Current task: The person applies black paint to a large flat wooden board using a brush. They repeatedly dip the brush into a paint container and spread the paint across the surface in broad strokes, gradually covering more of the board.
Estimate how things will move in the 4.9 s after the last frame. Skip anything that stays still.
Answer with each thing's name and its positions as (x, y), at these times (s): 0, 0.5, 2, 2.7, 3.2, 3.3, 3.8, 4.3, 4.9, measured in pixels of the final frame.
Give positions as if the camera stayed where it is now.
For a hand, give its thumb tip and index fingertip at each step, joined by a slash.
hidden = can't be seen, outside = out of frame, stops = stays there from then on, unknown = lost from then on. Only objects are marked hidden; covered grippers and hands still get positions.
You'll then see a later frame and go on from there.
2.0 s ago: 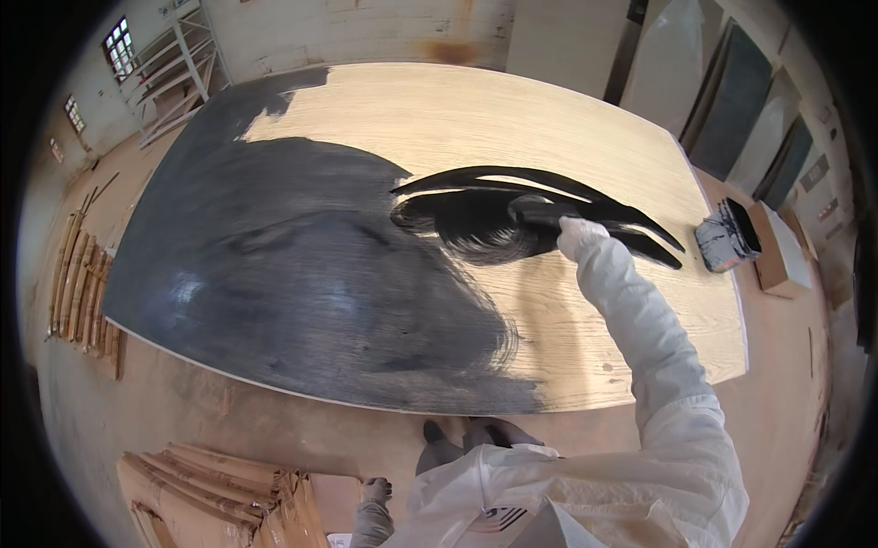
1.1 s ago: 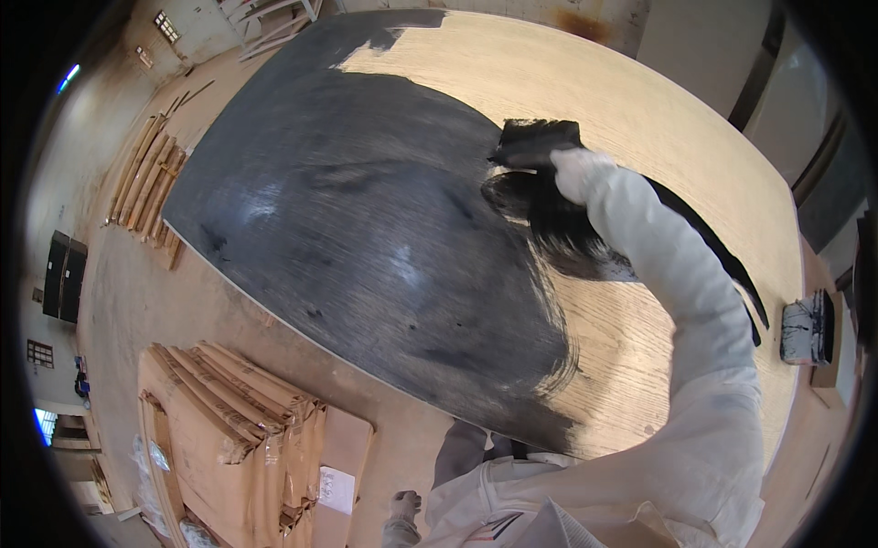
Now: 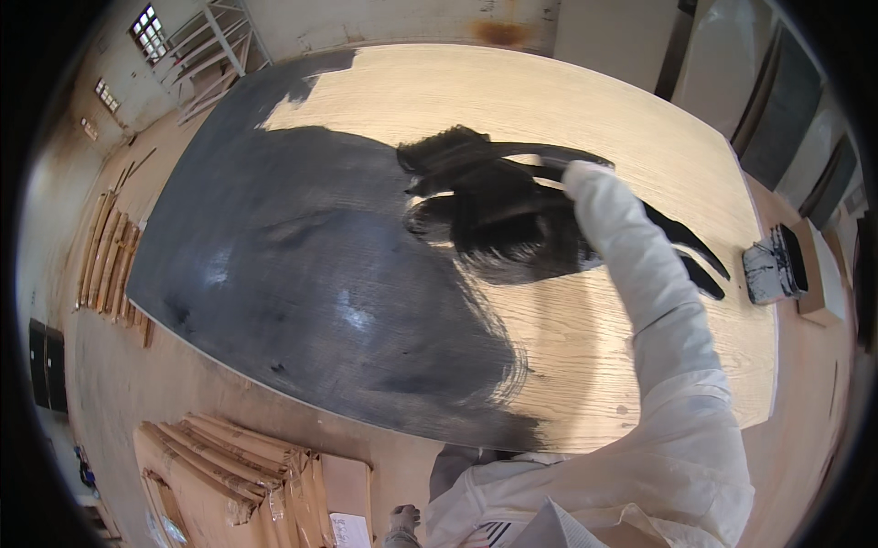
wide black paint spreader with handle: (565, 164) (571, 171) (708, 239) (727, 254) (709, 240) (706, 224) (653, 185) (676, 193) (728, 265)
left hand: (411, 503)/(412, 504) (397, 489)/(401, 491) (405, 476)/(404, 477) (408, 468)/(406, 469) (411, 487)/(409, 488) (408, 482)/(407, 483) (409, 488)/(410, 489) (408, 478)/(407, 478) (410, 470)/(410, 471)
right hand: (570, 180)/(571, 179) (570, 192)/(572, 192) (704, 256)/(700, 253) (724, 272)/(721, 267) (718, 254)/(714, 250) (715, 241)/(711, 241) (652, 200)/(650, 199) (677, 222)/(676, 213) (728, 269)/(727, 258)

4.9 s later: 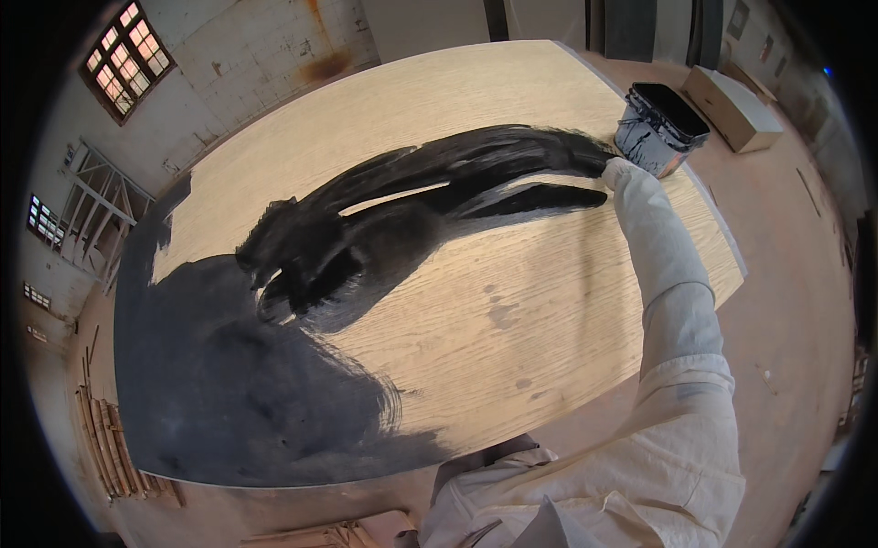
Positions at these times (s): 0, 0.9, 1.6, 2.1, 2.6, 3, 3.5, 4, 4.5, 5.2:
wide black paint spreader with handle: (593, 163) (556, 198) (541, 195) (490, 193) (442, 203) (381, 307) (376, 323) (391, 343) (320, 301) (331, 325)
left hand: (414, 506)/(417, 506) (427, 519)/(428, 519) (407, 513)/(408, 517) (400, 516)/(402, 519) (412, 525)/(414, 526) (414, 525)/(417, 525) (417, 524)/(421, 523) (406, 513)/(410, 515) (414, 527)/(418, 526) (463, 539)/(466, 538)
right hand: (593, 168)/(589, 157) (582, 211)/(574, 194) (561, 204)/(562, 201) (511, 201)/(512, 199) (464, 214)/(467, 211) (422, 319)/(411, 298) (418, 341)/(409, 318) (433, 362)/(423, 336) (359, 288)/(338, 285) (341, 283)/(333, 289)

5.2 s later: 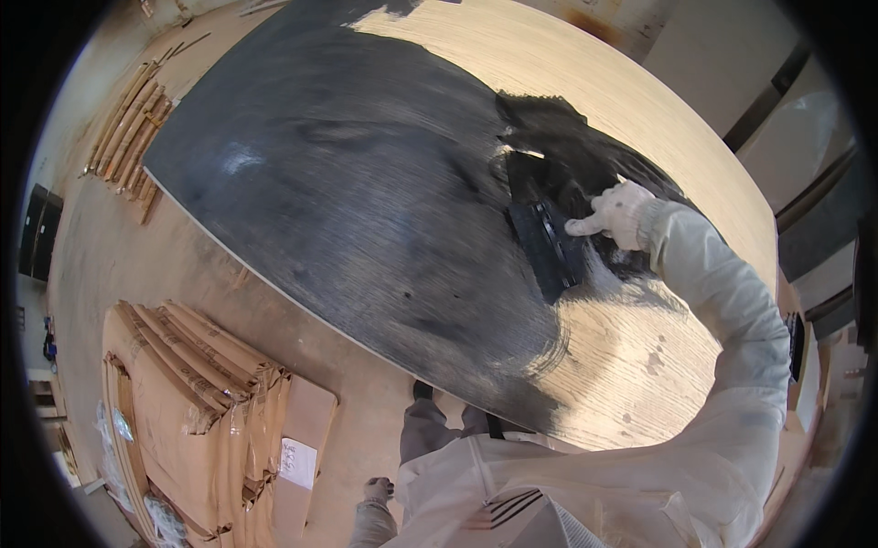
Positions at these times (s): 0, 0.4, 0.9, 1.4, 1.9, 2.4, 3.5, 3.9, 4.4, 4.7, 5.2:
wide black paint spreader with handle: (547, 241) (519, 171) (516, 144) (540, 171) (526, 155) (626, 295) (571, 317) (579, 268) (611, 320) (633, 298) (675, 298)
left hand: (386, 475)/(388, 476) (376, 472)/(379, 472) (381, 471)/(383, 472) (372, 469)/(374, 470) (373, 477)/(375, 479) (366, 455)/(366, 455) (371, 415)/(372, 418) (381, 399)/(382, 401) (373, 422)/(375, 424) (405, 416)/(405, 418) (431, 443)/(426, 442)
right hand: (599, 227)/(580, 221) (575, 170)/(545, 155) (574, 153)/(535, 137) (600, 178)/(566, 164) (578, 164)/(551, 149) (664, 320)/(643, 296) (604, 347)/(599, 325) (591, 312)/(586, 294) (630, 353)/(628, 331) (643, 331)/(639, 319) (668, 339)/(665, 329)

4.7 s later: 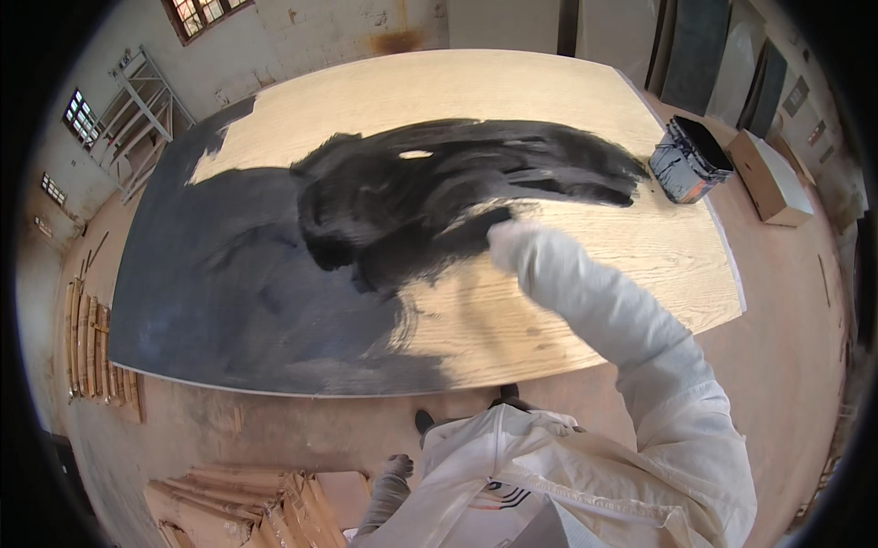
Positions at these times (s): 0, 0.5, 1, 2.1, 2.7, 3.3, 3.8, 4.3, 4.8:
wide black paint spreader with handle: (476, 233) (511, 204) (467, 222) (572, 213) (619, 201) (627, 185) (588, 185) (558, 160) (512, 152)
left hand: (404, 451)/(407, 454) (438, 463)/(436, 464) (415, 450)/(413, 451) (381, 435)/(382, 434) (298, 408)/(294, 397) (298, 402)/(291, 401) (299, 401)/(294, 400) (311, 399)/(303, 398) (311, 399)/(300, 400)
right hand: (505, 251)/(502, 245) (533, 240)/(528, 235) (499, 235)/(494, 229) (579, 243)/(574, 232) (634, 210)/(636, 213) (645, 192)/(645, 189) (607, 193)/(601, 186) (575, 168)/(573, 163) (534, 159)/(531, 151)

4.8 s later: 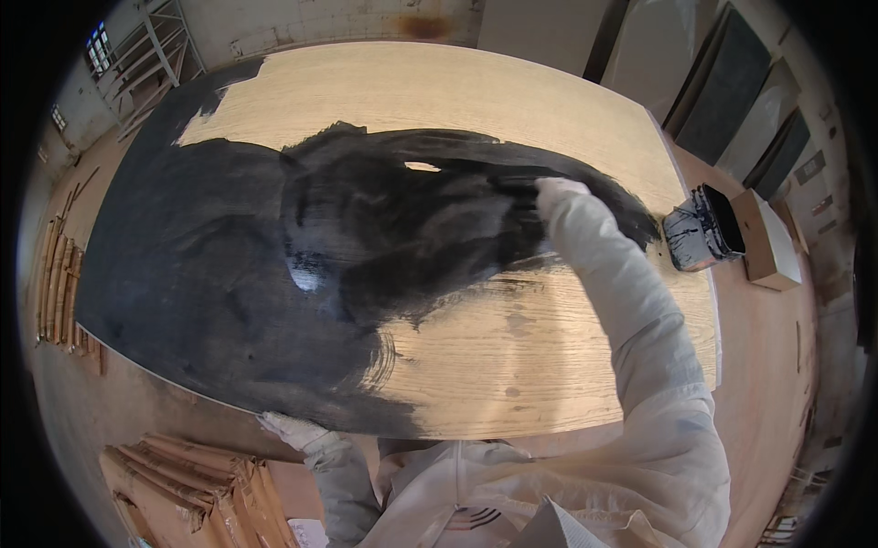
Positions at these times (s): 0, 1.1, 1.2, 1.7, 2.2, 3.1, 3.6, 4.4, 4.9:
wide black paint spreader with handle: (524, 185) (474, 165) (430, 179) (432, 179) (454, 164) (471, 291) (467, 273) (304, 267) (456, 333)
left hand: (270, 410)/(259, 406) (297, 414)/(271, 413) (291, 418)/(266, 414) (281, 413)/(265, 411) (277, 410)/(261, 405) (268, 406)/(260, 408) (262, 398)/(255, 404) (287, 384)/(273, 400) (284, 392)/(270, 402)
right hand: (546, 198)/(544, 188) (497, 171)/(497, 166) (454, 181)/(453, 178) (457, 190)/(457, 185) (474, 175)/(475, 168) (522, 300)/(500, 283) (509, 293)/(490, 268) (340, 273)/(322, 248) (508, 353)/(485, 327)

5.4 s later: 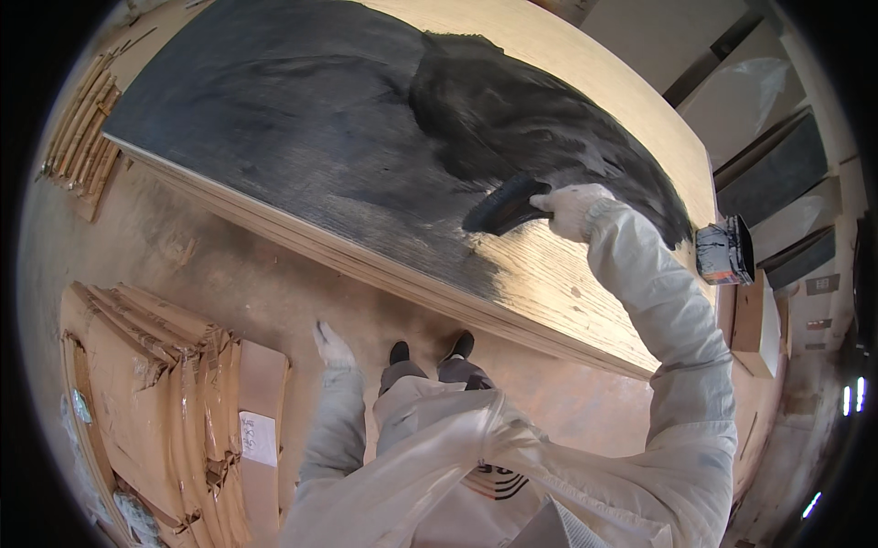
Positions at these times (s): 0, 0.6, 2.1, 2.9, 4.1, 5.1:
wide black paint spreader with handle: (512, 205) (489, 217) (498, 221) (452, 266) (593, 219) (696, 268)
left hand: (321, 323)/(316, 319) (349, 350)/(343, 352) (354, 367)/(357, 371) (439, 338)/(437, 286) (585, 239)/(574, 217) (676, 335)/(674, 303)
right hand: (559, 223)/(536, 206) (538, 242)/(524, 230) (523, 260)/(524, 250) (443, 315)/(441, 285) (637, 397)/(625, 380) (695, 300)/(686, 299)

